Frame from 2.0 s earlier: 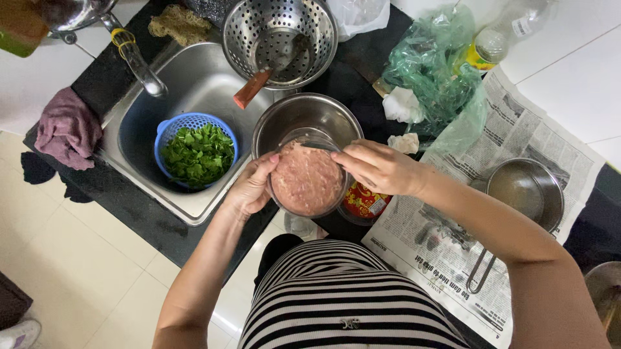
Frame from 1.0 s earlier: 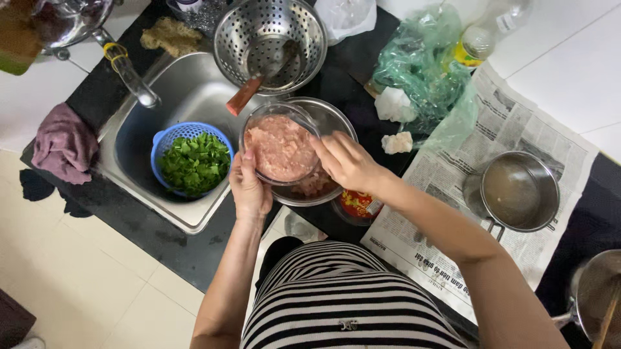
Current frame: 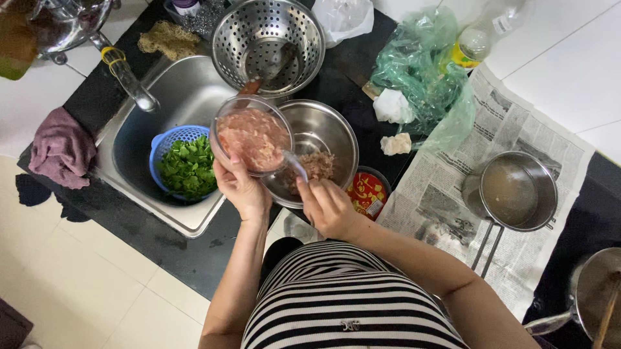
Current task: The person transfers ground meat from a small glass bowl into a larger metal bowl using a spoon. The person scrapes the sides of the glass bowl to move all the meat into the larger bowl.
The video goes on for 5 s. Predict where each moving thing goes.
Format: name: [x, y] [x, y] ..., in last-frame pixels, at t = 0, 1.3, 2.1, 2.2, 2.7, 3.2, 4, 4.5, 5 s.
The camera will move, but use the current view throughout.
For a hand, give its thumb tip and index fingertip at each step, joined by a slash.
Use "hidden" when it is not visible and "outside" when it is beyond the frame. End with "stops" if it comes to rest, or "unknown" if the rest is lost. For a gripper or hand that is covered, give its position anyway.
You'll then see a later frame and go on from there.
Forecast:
small glass bowl: [252, 135] [278, 144] [281, 154] [287, 158] [292, 166] [293, 160] [302, 174] [305, 168] [297, 167]
metal spoon: [297, 168] [302, 135] [299, 131] [300, 128] [308, 129] [332, 131] [347, 145] [353, 148] [345, 149]
lump of ground meat: [252, 139] [275, 149] [279, 157] [286, 160] [289, 168] [292, 163] [304, 177] [307, 170] [302, 169]
left hand: [233, 157]/[229, 146] [247, 148]/[253, 137] [247, 148]/[258, 139] [253, 149]/[265, 143] [259, 150]/[272, 148] [262, 141]/[272, 141] [277, 150]/[290, 153] [278, 140]/[293, 147] [269, 143]/[283, 148]
right hand: [305, 195]/[301, 180] [327, 146]/[319, 136] [332, 153]/[321, 142] [316, 147]/[305, 137] [332, 136]/[318, 127] [339, 126]/[329, 126] [351, 141]/[344, 144] [354, 142]/[345, 150] [347, 146]/[336, 150]

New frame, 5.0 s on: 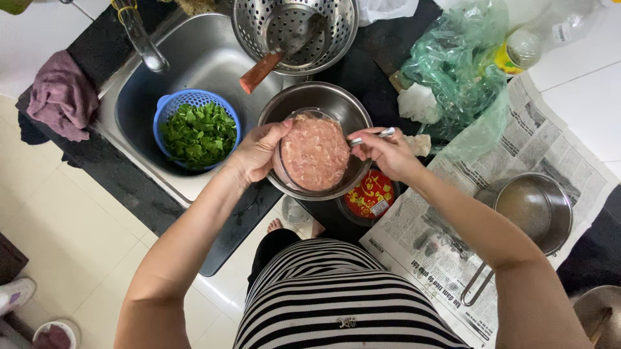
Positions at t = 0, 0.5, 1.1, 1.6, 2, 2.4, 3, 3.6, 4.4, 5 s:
small glass bowl: [310, 150] [304, 150] [295, 144] [298, 149] [283, 128] [294, 149] [292, 135] [285, 131] stops
metal spoon: [363, 139] [362, 143] [368, 132] [384, 111] [388, 123] [397, 116] [343, 127] [324, 135] [325, 159] [319, 166]
lump of ground meat: [314, 153] [310, 151] [315, 131] [328, 112] [334, 124] [344, 112] [296, 138] [287, 131] stops
left hand: [286, 120]/[298, 128] [277, 121]/[289, 127] [260, 119]/[273, 128] [264, 128]/[276, 128] [267, 132]/[261, 118] [266, 135]/[275, 138] [266, 130]/[270, 128] [260, 130]/[260, 126] [262, 132]/[263, 128] [263, 128]/[266, 125]
right hand: [366, 136]/[353, 138] [363, 139]/[351, 141] [372, 130]/[361, 128] [393, 105]/[381, 105] [398, 119]/[386, 119] [408, 112]/[395, 111] [359, 155]/[356, 141] [340, 157]/[334, 144] [336, 188]/[334, 173] [328, 185]/[323, 171]

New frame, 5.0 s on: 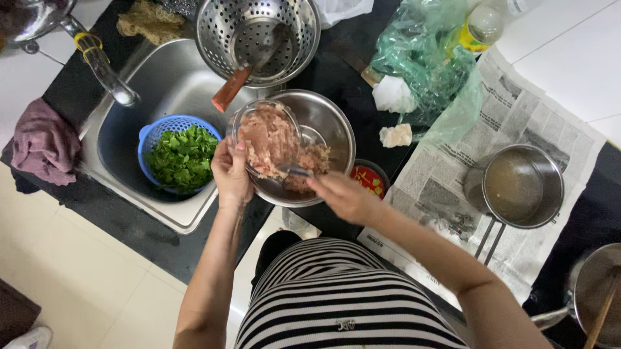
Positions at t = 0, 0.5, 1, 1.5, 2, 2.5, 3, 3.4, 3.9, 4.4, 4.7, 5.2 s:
small glass bowl: [265, 139] [276, 139] [274, 135] [270, 131] [276, 134] [271, 135] [277, 130] [267, 129] [264, 126] [261, 122] [252, 114] [249, 124]
metal spoon: [302, 172] [306, 176] [303, 180] [301, 163] [314, 133] [305, 132] [278, 137] [296, 172] [303, 158] [308, 152] [297, 160] [325, 169]
lump of ground meat: [269, 140] [279, 141] [277, 137] [270, 132] [279, 137] [274, 137] [281, 134] [269, 131] [269, 127] [267, 124] [265, 117] [259, 122]
left hand: [242, 141]/[245, 138] [252, 137]/[255, 133] [249, 137]/[251, 131] [240, 138]/[241, 131] [248, 139]/[248, 130] [241, 142]/[241, 131] [246, 131]/[252, 126] [235, 128]/[242, 123] [236, 129]/[237, 121] [242, 136]/[233, 123] [247, 134]/[233, 120] [237, 137]/[225, 124]
right hand: [314, 188]/[306, 176] [325, 186]/[312, 180] [324, 193]/[311, 184] [318, 178]/[308, 169] [319, 166]/[318, 146] [311, 158]/[306, 145] [305, 161]/[295, 145] [315, 185]/[305, 177] [322, 168]/[309, 163] [321, 170]/[314, 158] [312, 185]/[307, 169] [339, 191]/[333, 176]

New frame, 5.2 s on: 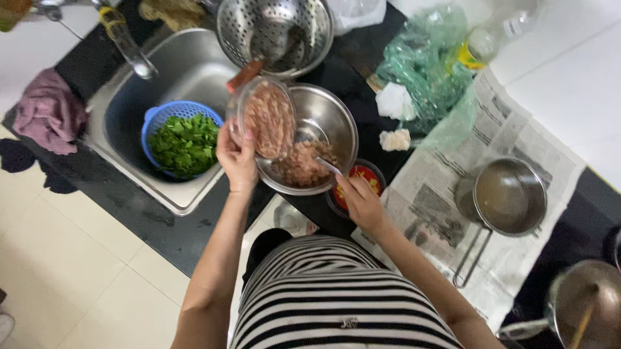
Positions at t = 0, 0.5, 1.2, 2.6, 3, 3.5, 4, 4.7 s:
small glass bowl: [261, 118] [279, 124] [281, 114] [293, 131] [293, 132] [292, 132] [298, 128] [297, 131]
metal spoon: [331, 168] [320, 151] [336, 163] [330, 131] [335, 150] [341, 157] [306, 139] [287, 160]
lump of ground meat: [269, 119] [281, 127] [291, 117] [304, 156] [305, 162] [310, 174] stops
left hand: [248, 129]/[237, 116] [248, 131]/[253, 121] [275, 138]/[252, 114] [292, 138]/[287, 125] [287, 139]/[280, 125] [287, 142]/[278, 125] [294, 144]/[287, 120] [290, 141]/[285, 121]
right hand: [343, 190]/[339, 175] [342, 164]/[337, 153] [353, 158]/[342, 159] [349, 146]/[341, 135] [352, 171]/[345, 155] [357, 175]/[349, 161] [317, 153]/[306, 145] [312, 171]/[294, 164]

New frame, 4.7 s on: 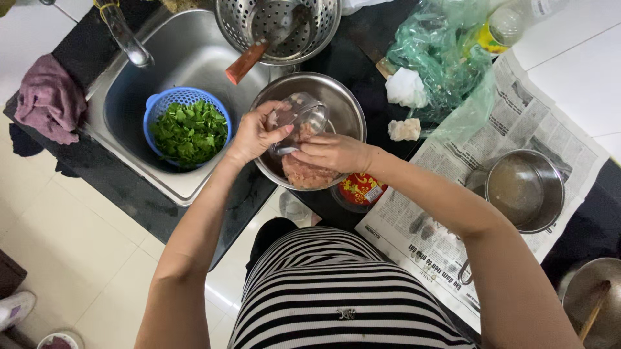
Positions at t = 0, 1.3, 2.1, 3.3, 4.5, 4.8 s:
metal spoon: [287, 149] [313, 131] [309, 136] [328, 122] [338, 139] [340, 136]
lump of ground meat: [310, 169] [310, 169] [310, 169] [311, 162] [296, 134] [299, 129]
left hand: [291, 129]/[286, 109] [286, 123]/[277, 107] [294, 132]/[282, 98] [305, 150]/[299, 114] [268, 108]/[273, 115] [268, 109]/[282, 112]
right hand: [313, 161]/[295, 154] [327, 143]/[313, 134] [334, 152]/[313, 140] [334, 137]/[344, 142] [351, 120]/[347, 125] [344, 109]/[343, 114]

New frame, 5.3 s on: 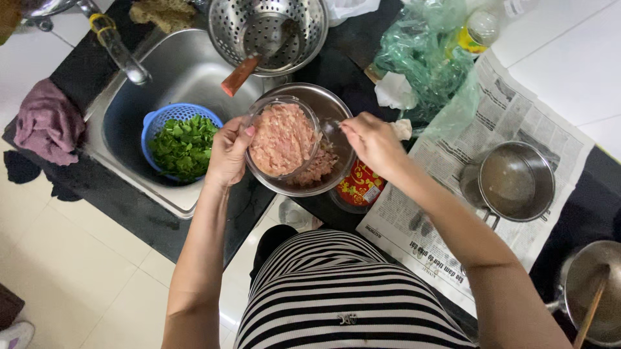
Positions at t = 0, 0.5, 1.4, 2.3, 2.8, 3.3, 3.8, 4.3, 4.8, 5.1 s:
small glass bowl: [282, 137] [285, 132] [269, 124] [290, 124] [297, 131] [297, 136] [285, 132] [280, 125] [279, 120] [269, 119]
metal spoon: [333, 126] [327, 118] [304, 145] [300, 121] [291, 144] [319, 162] [314, 113] [315, 121] [314, 118] [302, 156]
lump of ground meat: [281, 139] [285, 134] [272, 125] [290, 128] [297, 133] [297, 139] [286, 134] [282, 127] [280, 122] [274, 121]
left hand: [253, 128]/[258, 121] [246, 120]/[259, 122] [238, 129]/[247, 125] [255, 124]/[264, 118] [260, 124]/[271, 119] [261, 124]/[274, 123] [256, 127]/[257, 119] [250, 129]/[253, 119] [249, 131]/[249, 120] [251, 130]/[246, 119]
right hand: [346, 129]/[345, 127] [342, 125]/[339, 119] [311, 173]/[312, 161] [312, 156]/[312, 138] [320, 167]/[312, 152] [341, 168]/[329, 160] [332, 144]/[328, 129] [328, 140]/[326, 123] [324, 140]/[324, 123] [315, 185]/[314, 171]

